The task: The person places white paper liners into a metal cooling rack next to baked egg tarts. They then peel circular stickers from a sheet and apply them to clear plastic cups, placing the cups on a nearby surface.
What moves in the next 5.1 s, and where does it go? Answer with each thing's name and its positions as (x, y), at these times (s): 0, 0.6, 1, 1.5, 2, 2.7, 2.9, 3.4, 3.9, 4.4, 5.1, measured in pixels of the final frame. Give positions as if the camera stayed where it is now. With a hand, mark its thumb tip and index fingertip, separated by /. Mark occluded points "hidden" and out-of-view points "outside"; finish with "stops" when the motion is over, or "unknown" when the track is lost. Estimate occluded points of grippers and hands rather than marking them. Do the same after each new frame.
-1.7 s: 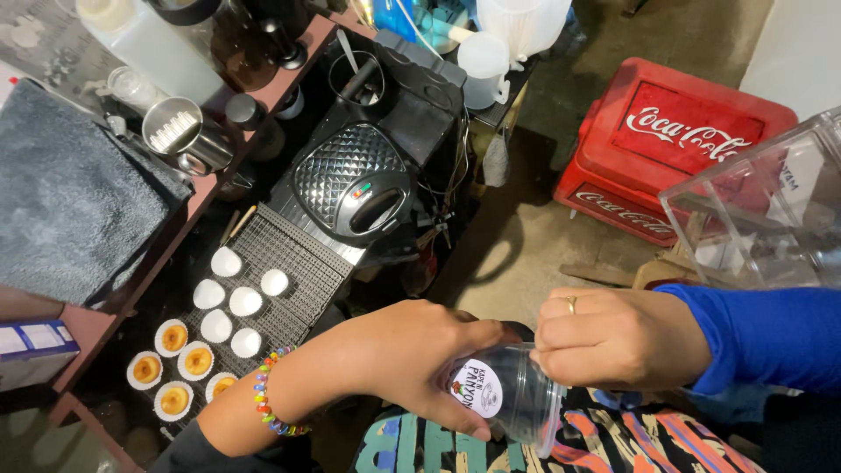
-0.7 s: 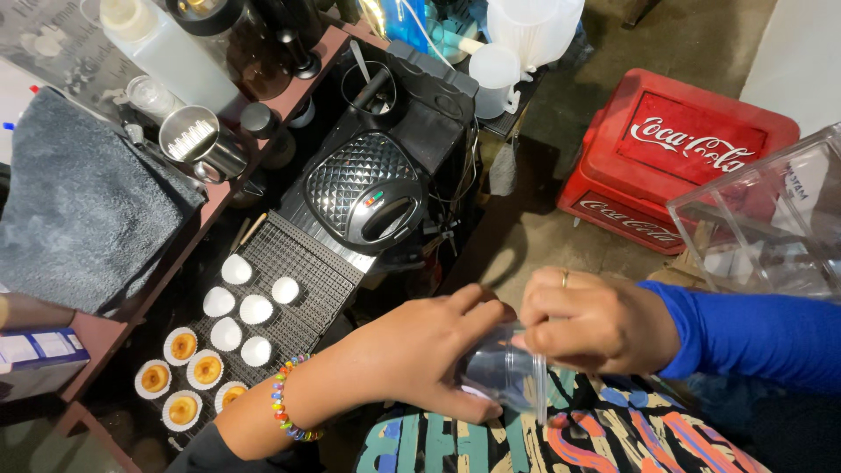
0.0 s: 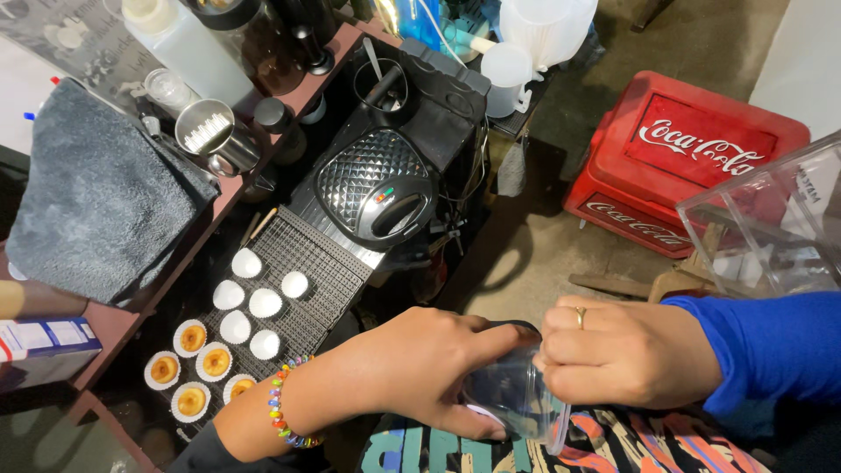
clear plastic cup with round label: (507, 394) (490, 372) (487, 335) (485, 348) (491, 399) (492, 407) (483, 385) (486, 361) (493, 378) (501, 394) (462, 261)
plain clear plastic cup: (522, 398) (504, 376) (502, 336) (499, 350) (505, 404) (506, 413) (497, 389) (500, 364) (508, 381) (515, 399) (585, 285)
left hand: (494, 441)/(524, 339) (480, 415)/(505, 320) (472, 381)/(489, 285) (494, 386)/(480, 305) (476, 456)/(491, 348) (469, 462)/(491, 361) (472, 444)/(492, 340) (476, 406)/(486, 317) (479, 437)/(507, 326) (477, 443)/(511, 343) (462, 303)/(456, 224)
right hand: (576, 403)/(564, 379) (554, 373)/(547, 359) (523, 309)/(528, 297) (527, 330)/(516, 315) (565, 409)/(546, 384) (563, 422)/(551, 402) (544, 391)/(541, 374) (532, 352)/(541, 339) (539, 372)/(523, 355) (565, 396)/(549, 373) (626, 253)/(622, 229)

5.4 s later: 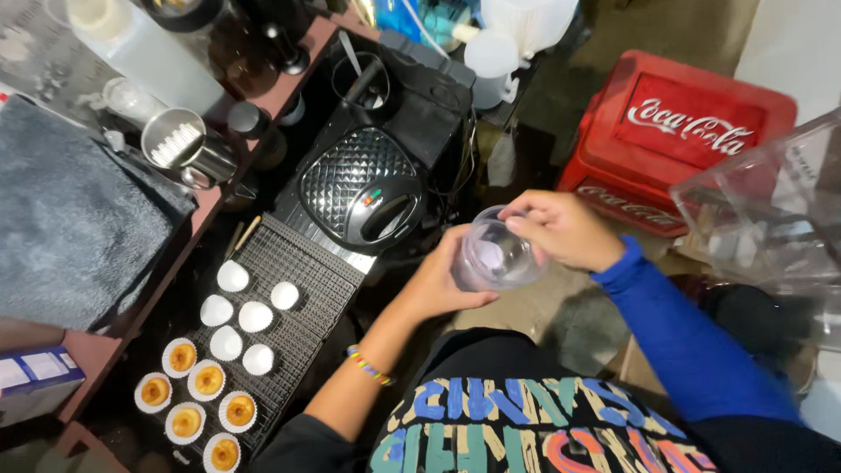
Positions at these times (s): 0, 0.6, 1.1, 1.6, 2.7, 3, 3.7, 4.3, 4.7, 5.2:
clear plastic cup with round label: (484, 263) (493, 279) (495, 317) (498, 317) (499, 318) (500, 319) (510, 297) (514, 310) (502, 328) (506, 337)
plain clear plastic cup: (499, 252) (494, 276) (497, 315) (500, 315) (501, 316) (501, 317) (513, 294) (516, 309) (504, 327) (509, 337)
white sticker sheet: hidden hidden hidden hidden (414, 216) (416, 214) (445, 256) (517, 233) (550, 231) (550, 249)
round logo sticker: hidden hidden hidden hidden hidden hidden hidden (541, 254) (603, 255) (610, 261)
round logo sticker: hidden hidden hidden hidden hidden hidden hidden (548, 221) (613, 215) (610, 222)
left hand: (493, 298)/(479, 229) (476, 301)/(468, 255) (389, 245)/(398, 251) (396, 255)/(391, 258) (425, 230)/(422, 231) (425, 233)/(421, 221) (454, 286)/(445, 267) (520, 346)/(515, 271) (506, 374)/(519, 289) (507, 376)/(522, 291)
right hand: (517, 226)/(507, 222) (494, 289)/(511, 258) (497, 319)/(514, 299) (499, 317)/(513, 296) (501, 321)/(515, 296) (501, 321)/(513, 297) (515, 306)/(532, 267) (549, 319)/(574, 243) (612, 257)/(611, 230) (617, 255)/(619, 236)

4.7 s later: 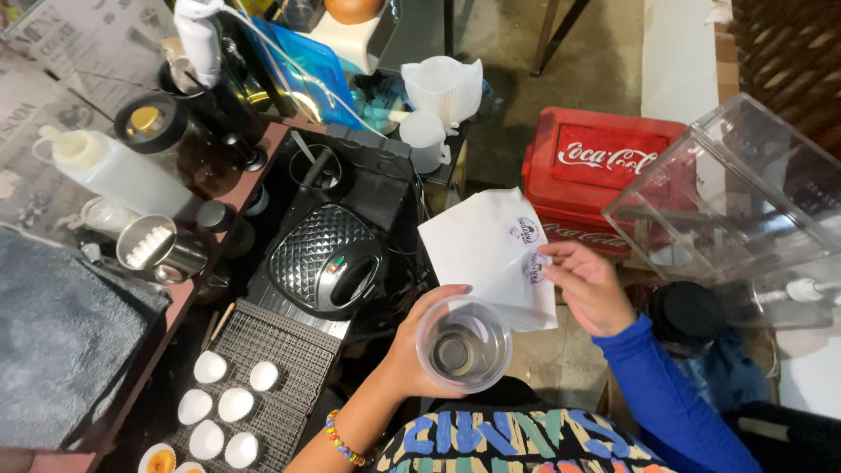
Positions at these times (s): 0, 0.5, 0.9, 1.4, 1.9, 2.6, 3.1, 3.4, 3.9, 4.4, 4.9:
clear plastic cup with round label: (460, 348) (462, 353) (435, 340) (418, 327) (444, 394) (463, 407) (422, 344) (403, 342) (419, 314) (462, 327) (461, 335)
plain clear plastic cup: (461, 347) (465, 353) (435, 338) (418, 324) (447, 395) (465, 407) (423, 341) (400, 338) (415, 309) (461, 325) (462, 333)
white sticker sheet: (486, 256) (488, 270) (483, 269) (486, 294) (476, 280) (482, 280) (486, 249) (510, 239) (479, 297) (496, 286) (477, 299)
round logo sticker: (534, 268) (537, 270) (522, 274) (520, 302) (593, 206) (546, 175) (545, 163) (535, 171) (511, 201) (525, 231) (501, 241)
round logo sticker: (527, 231) (523, 237) (520, 242) (515, 264) (527, 265) (528, 263) (529, 243) (524, 255) (515, 278) (528, 276) (507, 285)
left hand: (471, 390)/(468, 310) (470, 391)/(468, 310) (452, 385)/(438, 294) (437, 376)/(425, 285) (442, 422)/(446, 345) (471, 431)/(454, 365) (441, 399)/(431, 306) (391, 365)/(411, 298) (417, 333)/(427, 272) (492, 379)/(470, 288) (482, 387)/(461, 298)
right hand: (546, 271)/(540, 248) (547, 267)/(545, 250) (533, 269)/(531, 257) (536, 292)/(541, 290) (616, 288)/(618, 236) (544, 256)/(539, 214) (538, 241)/(546, 192) (535, 256)/(534, 219) (520, 278)/(512, 248) (536, 277)/(531, 262) (518, 277)/(509, 270)

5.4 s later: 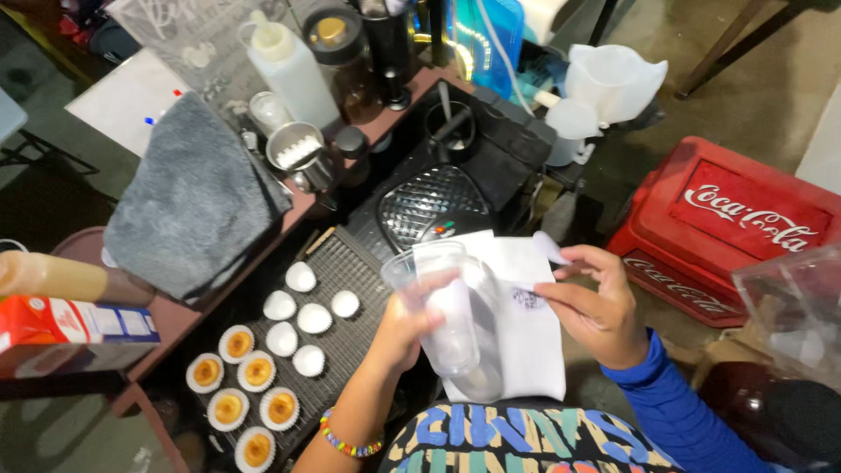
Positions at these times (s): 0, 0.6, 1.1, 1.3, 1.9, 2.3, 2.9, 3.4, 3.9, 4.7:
clear plastic cup with round label: (438, 310) (369, 230) (398, 330) (428, 394) outside outside outside outside outside outside
plain clear plastic cup: (436, 305) (364, 229) (396, 324) (426, 387) outside outside outside outside outside outside
white sticker sheet: (493, 315) (388, 196) (369, 210) stops
round logo sticker: (549, 247) (577, 292) (574, 345) (566, 405) outside outside outside outside outside outside
round logo sticker: (528, 297) (539, 324) (540, 381) (533, 441) outside outside outside outside outside outside
left hand: (438, 322)/(452, 280) (350, 225)/(368, 221) (374, 326)/(401, 290) (400, 405)/(432, 330) outside/(489, 424) outside outside outside outside outside
right hand: (547, 298)/(542, 289) (557, 342)/(562, 330) (567, 390)/(572, 384) (564, 451)/(567, 446) outside outside outside outside outside outside

